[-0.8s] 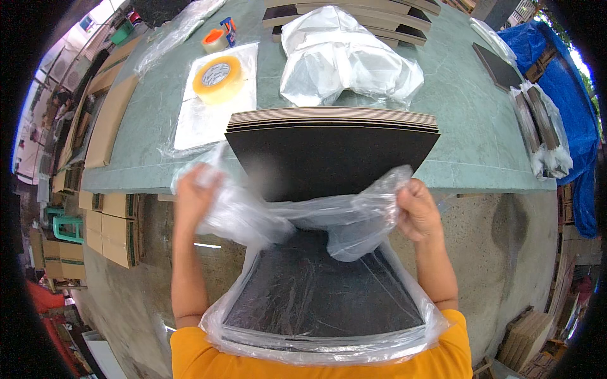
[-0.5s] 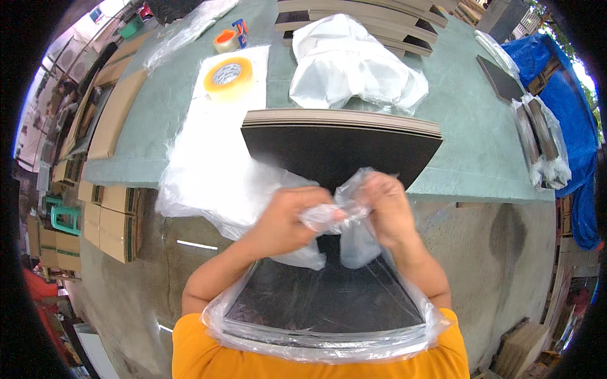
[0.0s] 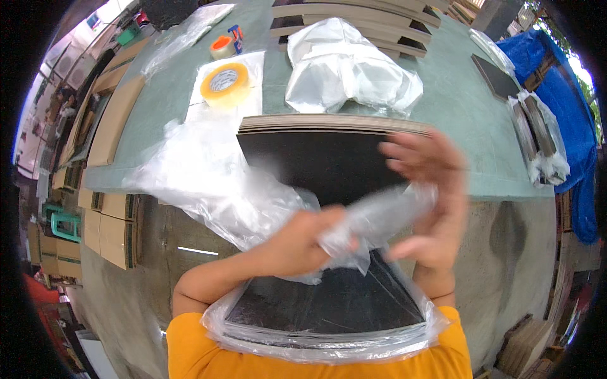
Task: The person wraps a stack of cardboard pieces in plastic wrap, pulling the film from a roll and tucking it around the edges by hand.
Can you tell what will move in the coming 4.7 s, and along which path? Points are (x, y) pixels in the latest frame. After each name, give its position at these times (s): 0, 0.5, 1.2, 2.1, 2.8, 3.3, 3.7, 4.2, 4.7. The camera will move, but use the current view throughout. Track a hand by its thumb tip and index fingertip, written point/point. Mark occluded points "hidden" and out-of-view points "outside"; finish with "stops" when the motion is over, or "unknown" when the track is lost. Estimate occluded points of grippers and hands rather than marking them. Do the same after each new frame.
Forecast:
clear plastic wrap: (275, 208) (347, 240) (294, 231) (304, 198) (257, 236) (238, 224) (316, 218) (317, 219) (336, 219)
black and white cardboard sheet: (334, 171) (334, 171) (334, 171) (321, 209) (329, 274) (328, 292) stops
left hand: (350, 248)/(347, 231) (287, 255)/(299, 252) (288, 287)/(287, 278) (228, 185)/(242, 156) (265, 219)/(259, 208) (313, 231)/(311, 227) (294, 151)/(291, 170) (266, 169)/(268, 166) (294, 213)/(299, 198)
right hand: (385, 221)/(395, 178) (388, 275)/(372, 284) (395, 214)/(397, 210) (448, 200)/(450, 178) (395, 218)/(395, 216) (340, 250)/(344, 239) (364, 228)/(351, 226) (368, 221)/(368, 221) (372, 220)/(363, 215)

